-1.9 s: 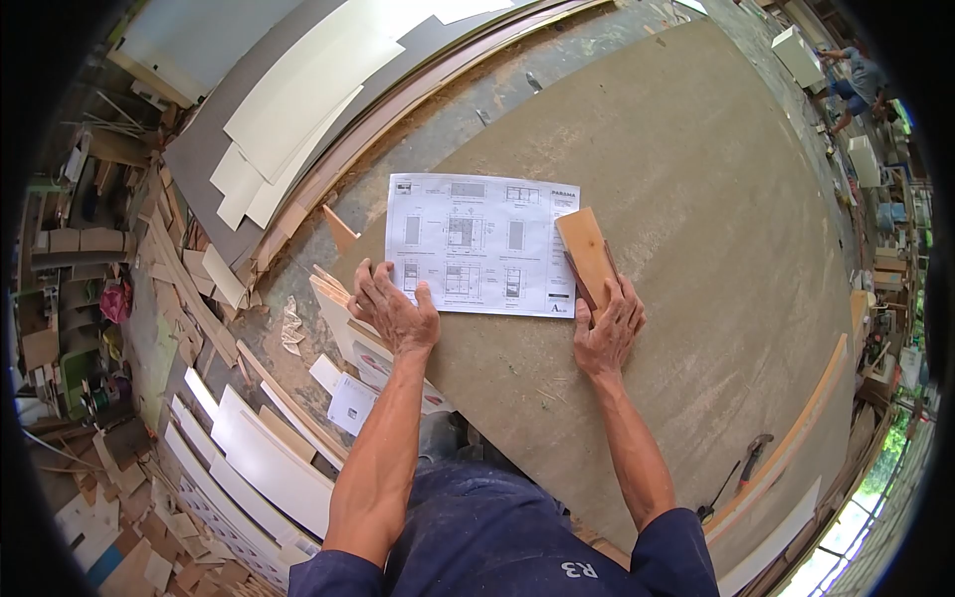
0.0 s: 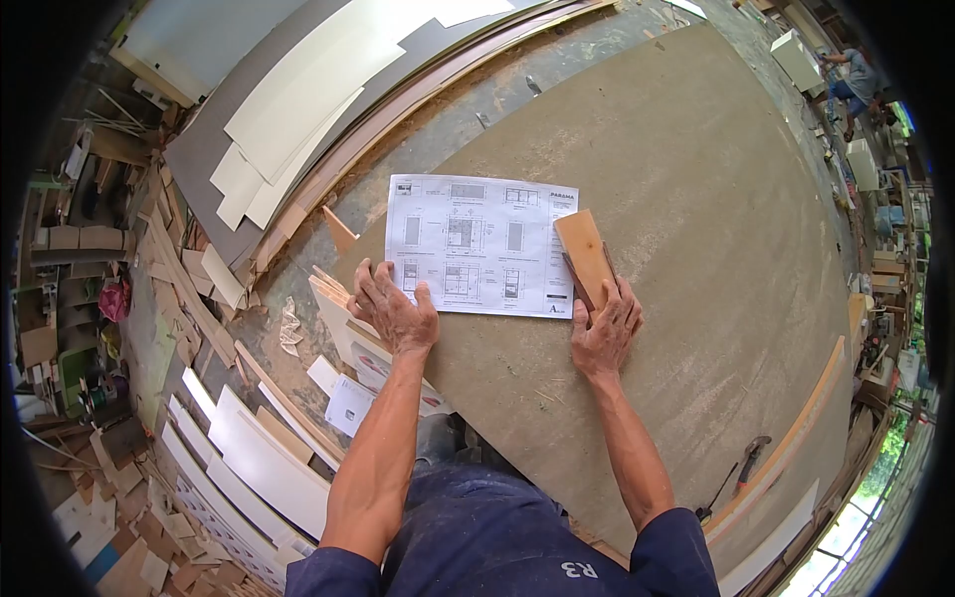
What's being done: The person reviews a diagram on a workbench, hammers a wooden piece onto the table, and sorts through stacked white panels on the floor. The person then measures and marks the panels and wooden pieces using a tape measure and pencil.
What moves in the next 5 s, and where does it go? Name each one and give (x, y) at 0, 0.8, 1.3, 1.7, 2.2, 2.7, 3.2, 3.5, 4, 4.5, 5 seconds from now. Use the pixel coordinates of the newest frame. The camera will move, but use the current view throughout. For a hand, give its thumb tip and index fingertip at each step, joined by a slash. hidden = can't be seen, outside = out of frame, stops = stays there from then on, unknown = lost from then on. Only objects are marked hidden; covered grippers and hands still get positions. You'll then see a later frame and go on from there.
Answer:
small wooden sanding block: (586, 260) (587, 259) (504, 205) (476, 220) stops
white rectangular panel: (773, 542) (773, 542) (773, 542) (773, 542) (773, 542) (773, 542) (773, 542) (773, 542) (773, 542) (773, 542) (753, 543)
left hand: (421, 287)/(389, 267) (422, 287)/(387, 267) (421, 287)/(387, 266) (419, 283)/(387, 263) (407, 277)/(377, 261) (502, 517)/(495, 502) (634, 570)/(638, 557) (686, 532)/(690, 517) (701, 496)/(705, 482) (702, 568)/(707, 564) outside/(705, 591)
right hand: (581, 305)/(608, 282) (583, 305)/(609, 283) (537, 248)/(543, 212) (530, 292)/(542, 257) (571, 583)/(580, 579) outside outside outside outside (690, 580)/(691, 576) (686, 589)/(686, 585)

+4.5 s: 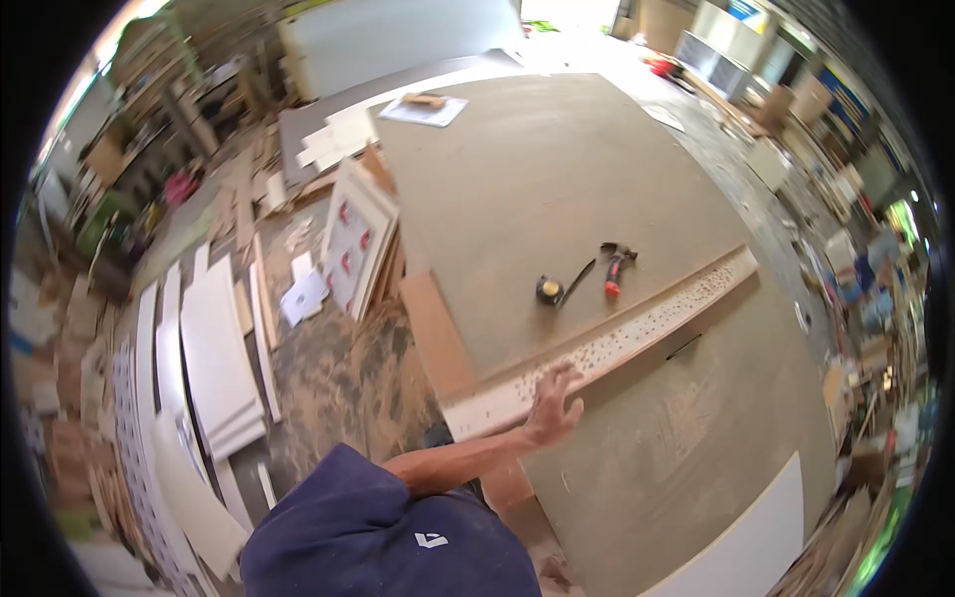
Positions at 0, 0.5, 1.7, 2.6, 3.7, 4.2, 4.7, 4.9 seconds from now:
white rectangular panel: (746, 545) (712, 570) outside outside (212, 507) (213, 450) (225, 436) (227, 438)
left hand: (577, 403)/(579, 376) outside outside outside (204, 578)/(215, 582) (203, 496)/(216, 502) (219, 484)/(232, 488) (229, 487)/(242, 489)
right hand: (594, 563)/(596, 562) outside outside outside (239, 461)/(246, 461) (229, 399)/(241, 400) (240, 385)/(250, 396) (240, 385)/(251, 397)

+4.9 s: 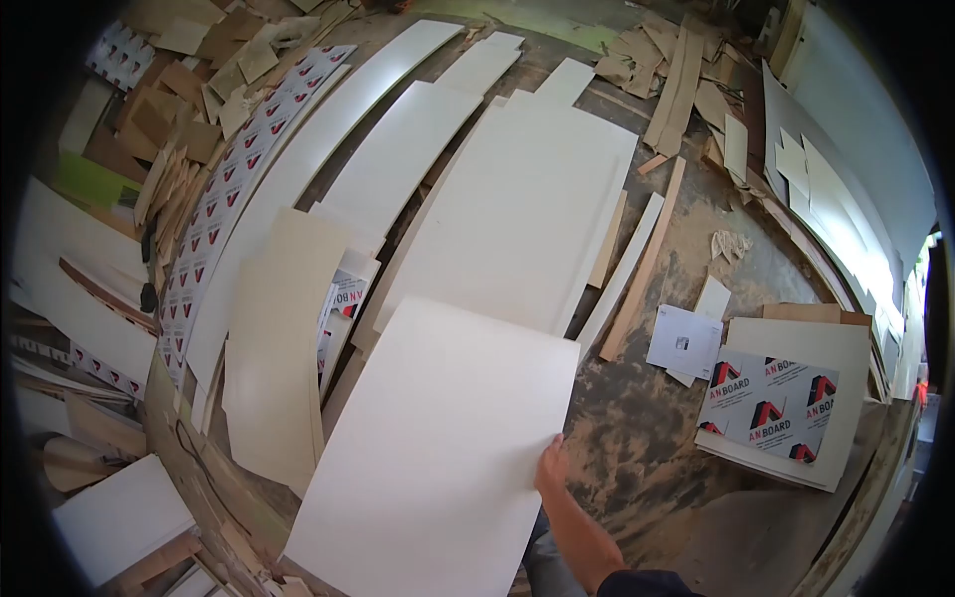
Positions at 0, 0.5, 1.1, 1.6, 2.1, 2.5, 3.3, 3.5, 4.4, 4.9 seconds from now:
white rectangular panel: (440, 445) (449, 374) (485, 273) (509, 236) (509, 236) (509, 236) (509, 236) (509, 236) hidden hidden
left hand: (408, 560)/(418, 555) (423, 514)/(433, 509) (462, 378)/(468, 395) (458, 501)/(455, 502) outside outside outside outside outside unknown
right hand: (557, 436)/(547, 453) (556, 381)/(549, 396) (586, 499)/(580, 514) (561, 559)/(561, 561) outside outside outside outside unknown

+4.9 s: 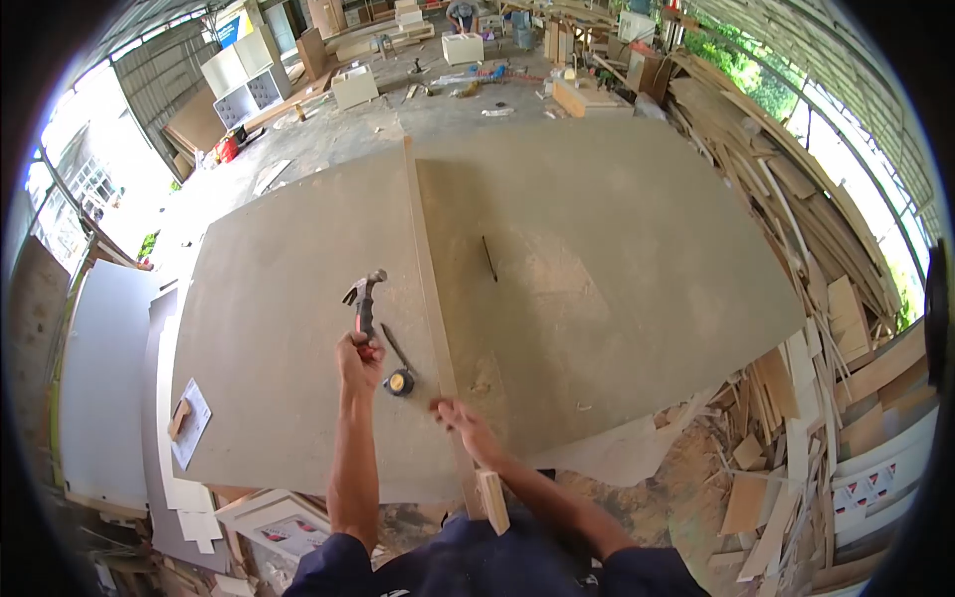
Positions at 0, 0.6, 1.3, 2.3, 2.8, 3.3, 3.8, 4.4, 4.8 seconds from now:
long wooden T-shaped guide jig: (439, 321) (439, 323) (433, 335) (428, 334) (426, 339) (417, 340) (425, 368) (418, 378) (434, 429)
claw hammer with red and black handle: (364, 310) (469, 361) (498, 440) (490, 417) (468, 437) (479, 407) (460, 365) (446, 381) (489, 339)
left hand: (363, 335)/(367, 332) (475, 438)/(450, 415) (447, 429)/(457, 428) (438, 427)/(455, 430) (443, 429)/(440, 424) (440, 483)/(433, 454) (450, 538)/(440, 510) (440, 551)/(431, 526) outside/(438, 587)
right hand: (441, 398)/(428, 403) (460, 367)/(460, 376) (508, 430)/(505, 437) (491, 411)/(484, 421) (477, 426)/(470, 435) (473, 397)/(469, 409) (450, 356)/(447, 368) (444, 376)/(444, 386) (485, 329)/(479, 337)

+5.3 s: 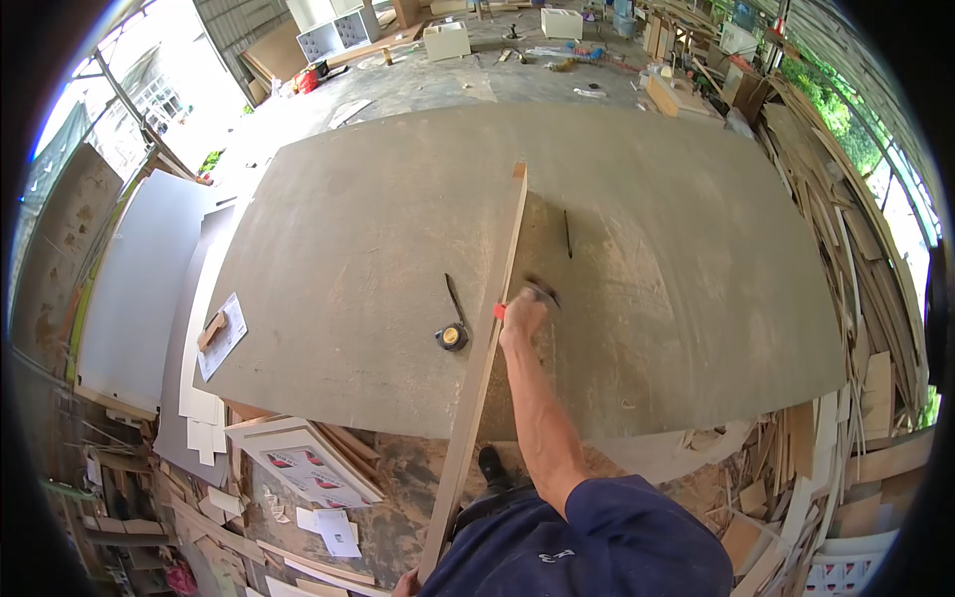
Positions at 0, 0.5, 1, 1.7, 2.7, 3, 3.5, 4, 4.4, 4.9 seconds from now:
long wooden T-shaped guide jig: (470, 403) (454, 403) (452, 403) (396, 333) (289, 297) (291, 296) (291, 290) (279, 298) (266, 302) (257, 311)
claw hammer with red and black handle: (524, 298) (508, 287) (500, 287) (441, 326) (339, 345) (381, 389) (414, 400) (411, 401) (400, 393) (400, 394)
left hand: (432, 576)/(427, 553) (424, 576)/(419, 552) (415, 572)/(411, 547) (360, 544)/(350, 499) (296, 433)/(279, 398) (300, 411)/(274, 387) (294, 391)/(270, 374) (291, 376)/(270, 359) (281, 375)/(261, 356) (280, 372)/(260, 367)
right hand: (541, 295)/(530, 305) (513, 277)/(502, 289) (509, 278)/(502, 291) (427, 322)/(435, 327) (334, 349)/(341, 349) (377, 396)/(382, 394) (407, 406)/(422, 402) (405, 409)/(419, 405) (400, 401)/(406, 386) (407, 400)/(421, 380)

